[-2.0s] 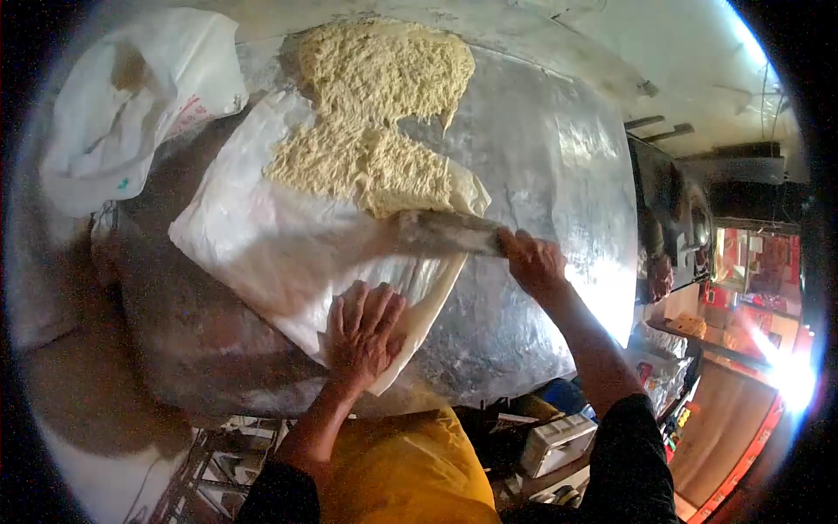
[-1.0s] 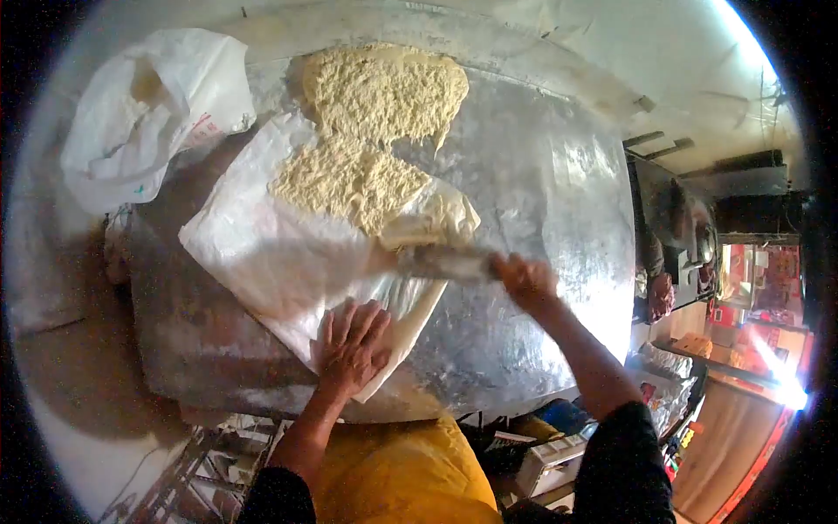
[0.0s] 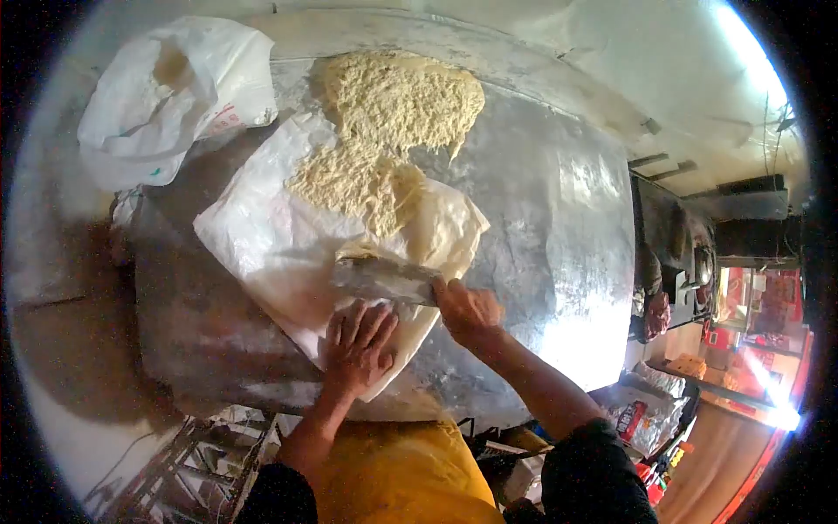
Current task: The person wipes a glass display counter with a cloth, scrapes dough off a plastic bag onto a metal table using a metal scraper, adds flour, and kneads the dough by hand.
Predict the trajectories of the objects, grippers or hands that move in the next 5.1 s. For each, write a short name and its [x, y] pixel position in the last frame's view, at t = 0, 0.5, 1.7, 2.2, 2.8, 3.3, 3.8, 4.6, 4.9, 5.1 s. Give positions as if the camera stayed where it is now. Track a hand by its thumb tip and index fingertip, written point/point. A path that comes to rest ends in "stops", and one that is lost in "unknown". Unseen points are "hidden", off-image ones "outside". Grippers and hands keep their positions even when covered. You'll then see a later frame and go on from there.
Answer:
metal cleaver-style scraper: [386, 280] [473, 183] [349, 247] [444, 158] [338, 190] [367, 221] [409, 181] [468, 47] [447, 149] [470, 184]
flat white woven plastic sack: [334, 255] [341, 254] [346, 268] [349, 257] [341, 261] [349, 278] [353, 291] [357, 290] stops
sticky pale dough: [386, 138] [389, 123] [380, 132] [382, 110] [381, 108] [385, 116] [390, 106] [377, 103] [394, 102] [399, 100]
left hand: [392, 354]/[393, 317] [390, 356]/[390, 321] [360, 315]/[345, 275] [357, 326]/[342, 286] [364, 340]/[349, 301] [368, 382]/[353, 347] [335, 320]/[307, 273] stops
right hand: [453, 293]/[446, 281] [501, 230]/[503, 228] [406, 267]/[397, 248] [478, 205]/[480, 199] [389, 195]/[388, 186] [418, 246]/[419, 240] [432, 224]/[442, 228] [475, 100]/[481, 114] [464, 175]/[465, 191] [490, 210]/[489, 225]

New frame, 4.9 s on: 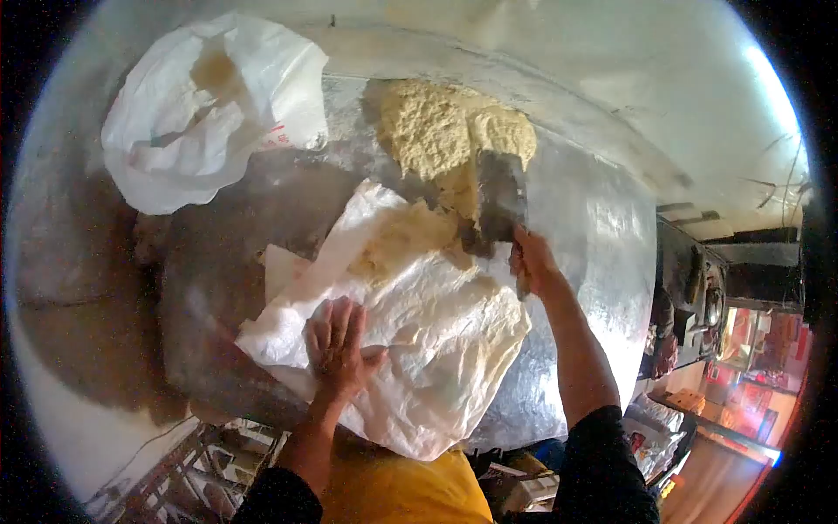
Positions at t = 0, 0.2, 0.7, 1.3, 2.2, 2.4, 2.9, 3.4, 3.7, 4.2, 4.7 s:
metal cleaver-style scraper: [501, 199] [518, 235] [657, 193] [515, 262] [512, 268] [513, 265] [545, 312] [541, 364] [525, 364] [374, 337] [449, 258]
left hand: [380, 354]/[361, 311] [380, 354]/[362, 311] [370, 357]/[355, 319] [228, 263]/[232, 246] [220, 78]/[222, 69] [212, 74]/[213, 60] [426, 229]/[437, 216] [464, 227]/[468, 229] [374, 262]/[361, 229] [399, 395]/[400, 376] [387, 382]/[382, 350]
right hand: [516, 228]/[514, 244] [534, 263]/[531, 277] [643, 288]/[644, 288] [530, 320]/[535, 296] [520, 331]/[531, 300] [520, 329]/[530, 300] [541, 368]/[544, 350] [535, 417]/[536, 405] [527, 420]/[531, 401] [422, 374]/[412, 349] [489, 303]/[487, 296]

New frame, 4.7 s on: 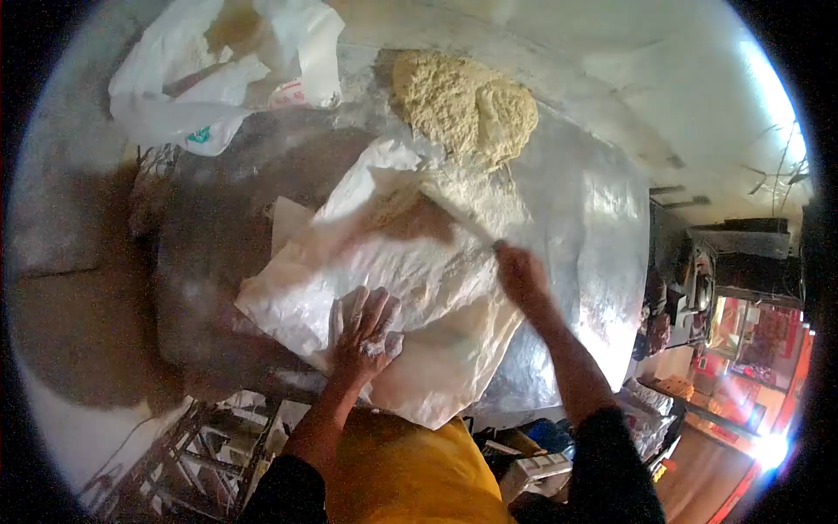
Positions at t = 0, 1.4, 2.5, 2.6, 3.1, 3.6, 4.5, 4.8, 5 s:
metal cleaver-style scraper: [458, 216] [464, 175] [514, 258] [584, 236] [514, 295] [505, 290] [485, 220] [404, 270] [461, 176]
flat white woven plastic sack: [390, 288] [393, 279] [398, 285] [400, 282] [405, 286] [410, 281] [402, 281] stops
left hand: [399, 338]/[395, 303] [398, 339]/[394, 302] [432, 385]/[433, 364] [432, 386]/[436, 364] [437, 381]/[451, 351] [450, 382]/[459, 347] [452, 377]/[459, 338] stops
right hand: [497, 260]/[494, 254] [499, 214]/[501, 215] [547, 295]/[548, 287] [580, 281]/[581, 279] [555, 317]/[551, 307] [543, 327]/[541, 312] [527, 242]/[527, 237] [462, 284]/[463, 271] [498, 216]/[502, 205]

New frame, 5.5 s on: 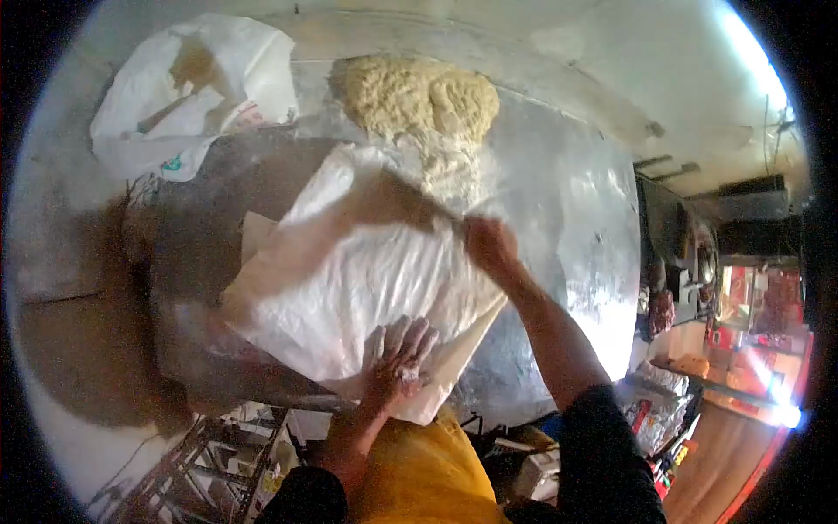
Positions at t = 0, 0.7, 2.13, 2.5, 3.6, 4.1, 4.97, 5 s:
metal cleaver-style scraper: [426, 203] [498, 197] stops
flat white woven plastic sack: [364, 282] [384, 284] [305, 173] hidden [230, 305] [190, 318] [109, 424] [116, 415]
left hand: [435, 379]/[432, 330] [324, 316]/[288, 282] unknown
right hand: [474, 231]/[473, 228] [522, 264]/[547, 234] [729, 79]/[717, 47] [655, 5]/outside [297, 435]/[282, 419] [310, 295]/[316, 295] [283, 399]/[287, 387] [290, 396]/[295, 386]

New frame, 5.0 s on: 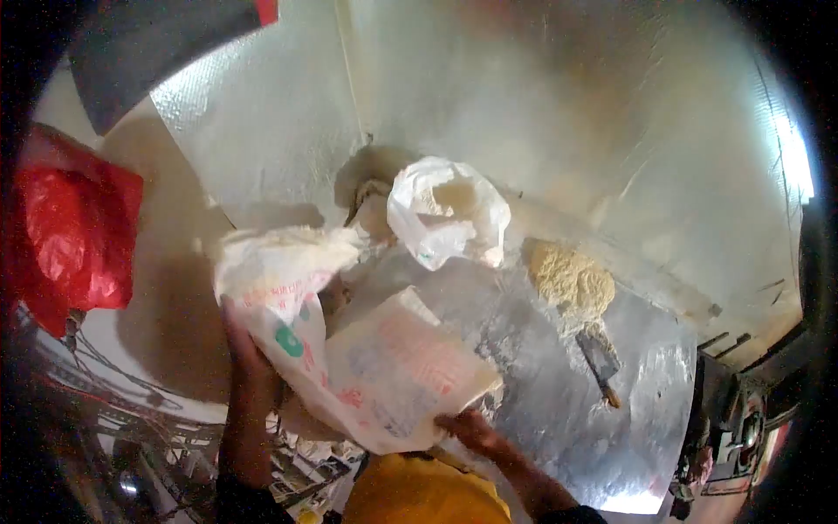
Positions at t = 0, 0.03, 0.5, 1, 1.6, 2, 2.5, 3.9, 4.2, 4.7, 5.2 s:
flat white woven plastic sack: [360, 354] [361, 355] [366, 344] [330, 307] [335, 253] [387, 276] [463, 271] [438, 305] [431, 296] [423, 294] [428, 304]
left hand: [222, 298]/[264, 280] [223, 300]/[263, 281] [230, 310]/[266, 287] [156, 254]/[221, 219] [160, 169]/[217, 136] [222, 160]/[272, 149] [248, 89]/[305, 104] [243, 184]/[281, 165] [271, 193]/[287, 184] [275, 185]/[287, 177] [283, 208]/[292, 189]
right hand: [439, 425]/[437, 423] [441, 427]/[440, 426] [452, 439]/[453, 440] [459, 437]/[457, 440] [463, 430]/[456, 429] [555, 314]/[575, 282] [649, 220]/[628, 206] [613, 226]/[596, 215] [599, 245]/[583, 235] [585, 280]/[574, 281] [582, 320]/[575, 312]

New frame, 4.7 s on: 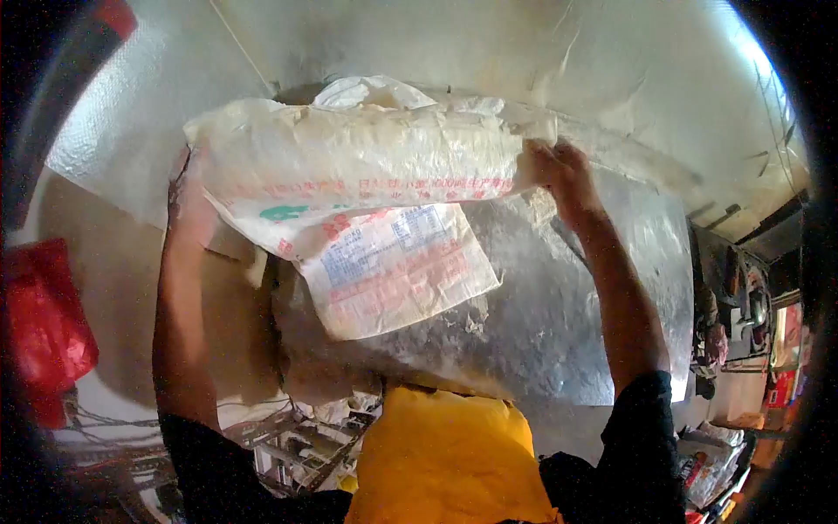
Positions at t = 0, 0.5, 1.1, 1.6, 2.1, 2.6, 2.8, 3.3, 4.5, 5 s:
flat white woven plastic sack: [373, 196] [382, 205] [449, 277] [529, 317] [537, 319] [615, 338] [627, 332] [628, 314] [654, 323] [619, 303]
left hand: [204, 145]/[216, 137] [219, 165]/[223, 146] [511, 379]/[523, 366] [413, 371]/[416, 334] [420, 385]/[409, 361] [531, 379]/[545, 371] [565, 404]/[580, 387] [554, 294]/[550, 282] [626, 364]/[627, 357] [571, 298]/[572, 271]
right hand: [539, 145]/[529, 150] [548, 187]/[539, 182] [558, 331]/[528, 325] [616, 382]/[617, 376] [616, 386]/[608, 386] [732, 378]/[725, 358] [732, 383]/[726, 378] [656, 349]/[666, 336] [655, 364]/[654, 364] [653, 302]/[653, 295]

